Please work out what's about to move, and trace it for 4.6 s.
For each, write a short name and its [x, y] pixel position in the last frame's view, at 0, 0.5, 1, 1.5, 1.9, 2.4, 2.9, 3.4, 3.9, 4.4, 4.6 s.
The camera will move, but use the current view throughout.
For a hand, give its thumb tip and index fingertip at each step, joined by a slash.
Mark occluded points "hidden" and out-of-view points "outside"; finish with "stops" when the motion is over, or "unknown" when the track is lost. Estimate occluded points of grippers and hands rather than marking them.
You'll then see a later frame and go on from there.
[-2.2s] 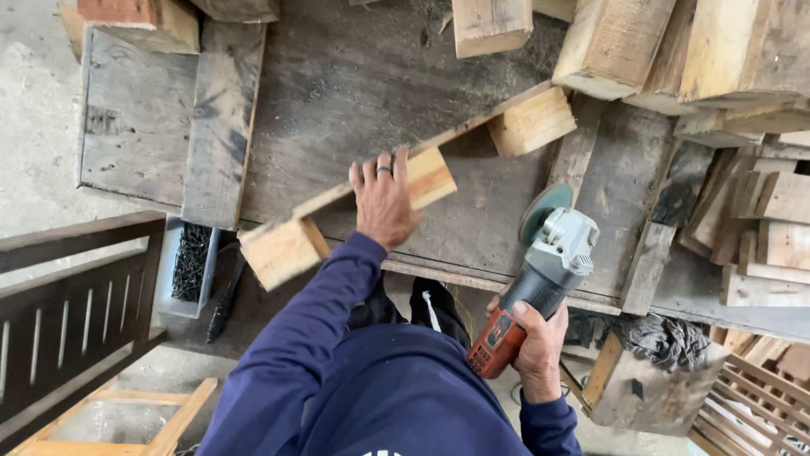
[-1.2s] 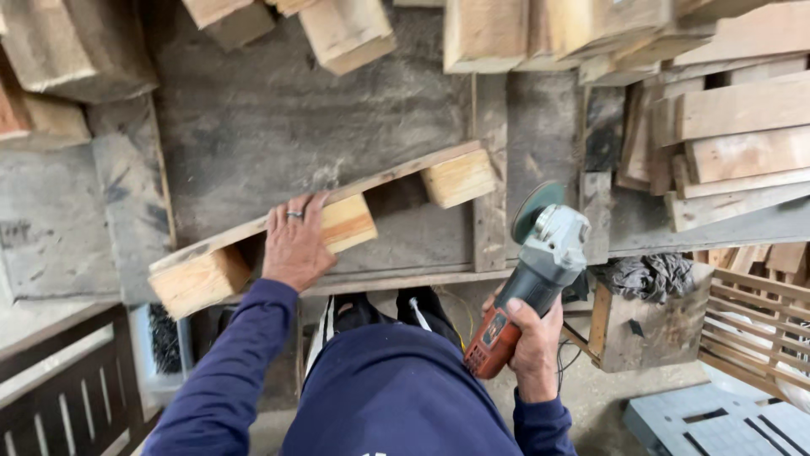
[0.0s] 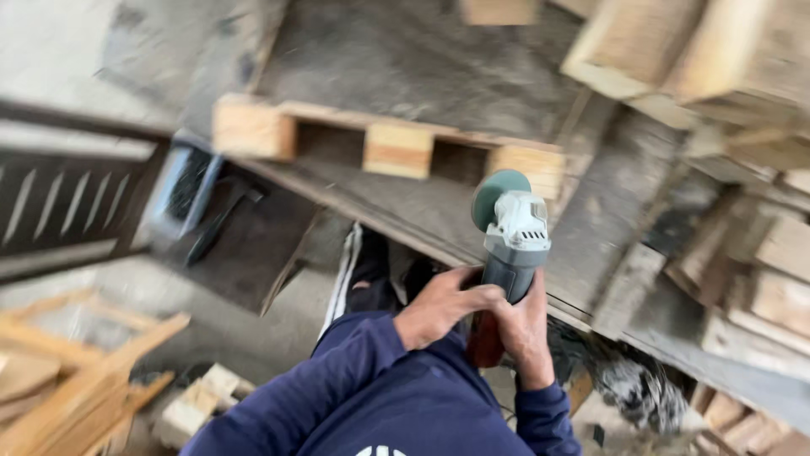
orange and gray angle grinder: [510, 260] [339, 232] [287, 199] [269, 199] [271, 230] [290, 218] [299, 218] [252, 195] [249, 200] [245, 206] [243, 173]
left hand: [490, 283]/[486, 267] [354, 240]/[358, 228] [294, 209]/[306, 208] [280, 204]/[291, 205] [275, 216]/[290, 212] [294, 220]/[303, 214] [297, 219]/[308, 214] [259, 190]/[269, 189] [255, 195]/[268, 194] [255, 187]/[268, 189] [251, 184]/[265, 188]
right hand: [486, 291]/[510, 259] [345, 300]/[364, 237] [278, 267]/[320, 214] [254, 261]/[300, 207] [263, 279]/[296, 214] [284, 279]/[320, 224] [288, 280]/[331, 226] [239, 253]/[285, 201] [241, 265]/[289, 214] [226, 251]/[276, 199] [228, 242]/[277, 196]

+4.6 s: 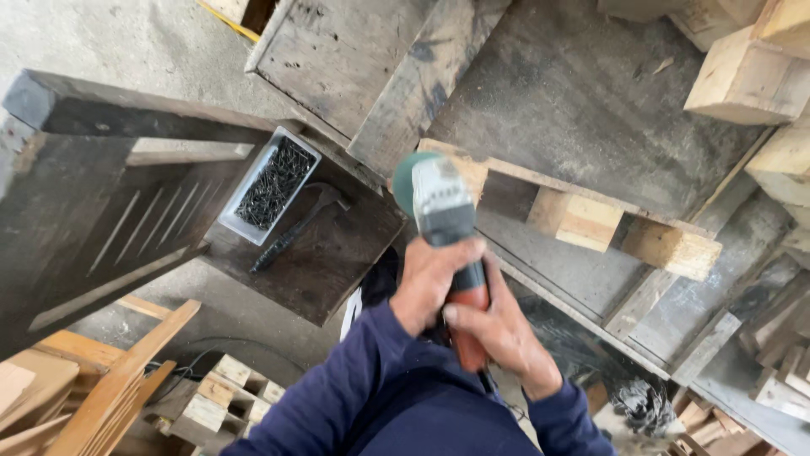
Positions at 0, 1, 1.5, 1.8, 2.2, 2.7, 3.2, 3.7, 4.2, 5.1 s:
orange and gray angle grinder: [451, 237] [463, 243] [494, 239] [506, 259] [513, 269] [508, 254] [492, 275] [474, 262] [467, 264] [499, 284]
left hand: [477, 262]/[475, 260] [490, 248]/[488, 248] [520, 255]/[516, 252] [531, 263]/[527, 259] [535, 269]/[528, 265] [537, 275]/[531, 267] [520, 274]/[519, 270] [504, 276]/[499, 271] [497, 273]/[495, 268] [528, 298]/[523, 286]
right hand: [447, 324]/[466, 260] [462, 314]/[486, 253] [494, 316]/[508, 257] [507, 327]/[526, 264] [514, 332]/[526, 269] [513, 332]/[524, 272] [499, 342]/[513, 272] [481, 338]/[491, 275] [478, 340]/[490, 268] [494, 353]/[513, 286]

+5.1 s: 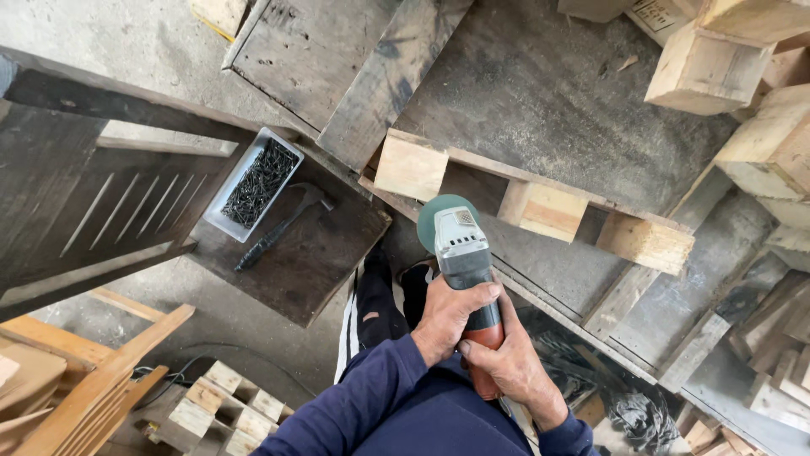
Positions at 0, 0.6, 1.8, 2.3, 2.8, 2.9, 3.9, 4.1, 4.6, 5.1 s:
orange and gray angle grinder: [467, 275] [426, 226] [564, 309] [586, 308] [595, 292] [591, 300] [588, 289] [580, 277] [582, 284] [584, 294]
left hand: [491, 287]/[489, 276] [454, 243]/[453, 245] [600, 334]/[590, 326] [608, 328]/[597, 321] [621, 306]/[609, 302] [622, 301]/[610, 298] [614, 300]/[600, 297] [608, 298]/[594, 296] [607, 304]/[595, 304] [613, 301]/[602, 299]
right hand: [461, 343]/[485, 279] [430, 303]/[449, 239] [551, 373]/[576, 321] [569, 372]/[585, 324] [588, 355]/[602, 307] [584, 355]/[596, 310] [573, 341]/[588, 302] [563, 339]/[579, 300] [566, 342]/[581, 302] [569, 344]/[590, 302]

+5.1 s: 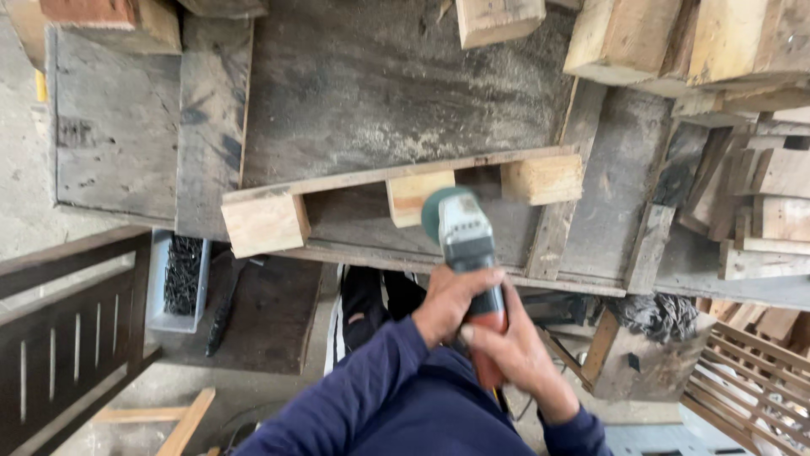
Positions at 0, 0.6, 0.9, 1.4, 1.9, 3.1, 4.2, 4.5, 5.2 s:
orange and gray angle grinder: [471, 263] [443, 256] [429, 251] [431, 270] [434, 239] [481, 268] [454, 286] [467, 286] [515, 271]
left hand: [495, 263]/[492, 260] [468, 265]/[468, 262] [452, 266]/[453, 262] [452, 269]/[452, 266] [457, 263]/[457, 263] [504, 262]/[498, 257] [486, 296]/[483, 286] [493, 296]/[490, 286] [535, 288]/[529, 281]
right hand: [466, 323]/[487, 264] [444, 324]/[466, 259] [435, 327]/[454, 261] [425, 326]/[448, 267] [428, 320]/[454, 265] [478, 325]/[492, 268] [464, 355]/[474, 286] [475, 352]/[487, 283] [509, 340]/[523, 280]

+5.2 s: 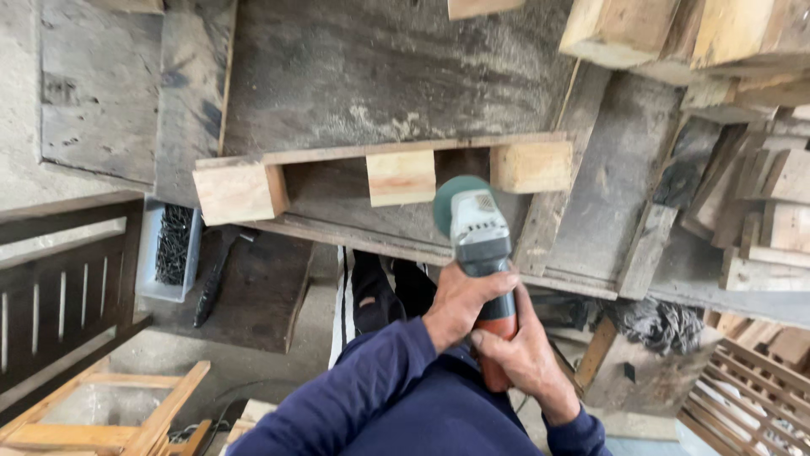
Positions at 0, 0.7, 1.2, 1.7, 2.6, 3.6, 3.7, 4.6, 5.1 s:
orange and gray angle grinder: [485, 261] [458, 246] [537, 260] [539, 228] [536, 235] [542, 262] [552, 251] [575, 254] [559, 241]
left hand: [500, 279]/[499, 271] [485, 254]/[484, 248] [567, 279]/[562, 272] [571, 244]/[561, 241] [567, 253]/[558, 249] [572, 269]/[566, 262] [579, 269]/[573, 262] [604, 269]/[593, 260] [589, 253]/[581, 247]
right hand: [472, 331]/[496, 271] [458, 319]/[478, 253] [522, 321]/[547, 273] [537, 294]/[548, 248] [534, 304]/[543, 260] [536, 318]/[552, 265] [543, 314]/[557, 265] [558, 315]/[584, 267] [552, 302]/[579, 249]

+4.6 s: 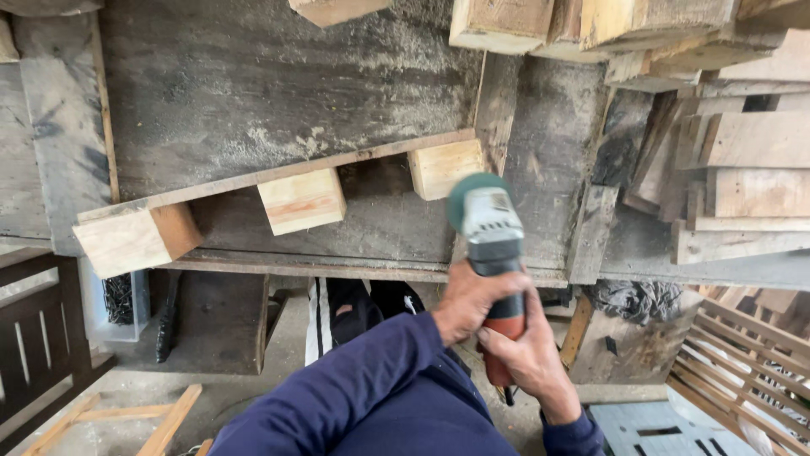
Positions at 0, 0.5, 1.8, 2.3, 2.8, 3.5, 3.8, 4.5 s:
orange and gray angle grinder: [495, 261] [475, 250] [514, 235] [476, 226] [503, 229] [510, 212] [495, 227] [492, 249]
left hand: [520, 276]/[515, 265] [501, 261]/[499, 253] [532, 251]/[530, 246] [499, 234]/[497, 227] [525, 236]/[521, 230] [537, 222]/[534, 218] [521, 239]/[517, 231] [520, 241]/[512, 235]
right hand: [482, 329]/[512, 270] [471, 318]/[503, 252] [496, 305]/[530, 249] [473, 293]/[503, 227] [490, 295]/[527, 233] [499, 279]/[532, 222] [481, 297]/[514, 238] [485, 302]/[509, 246]

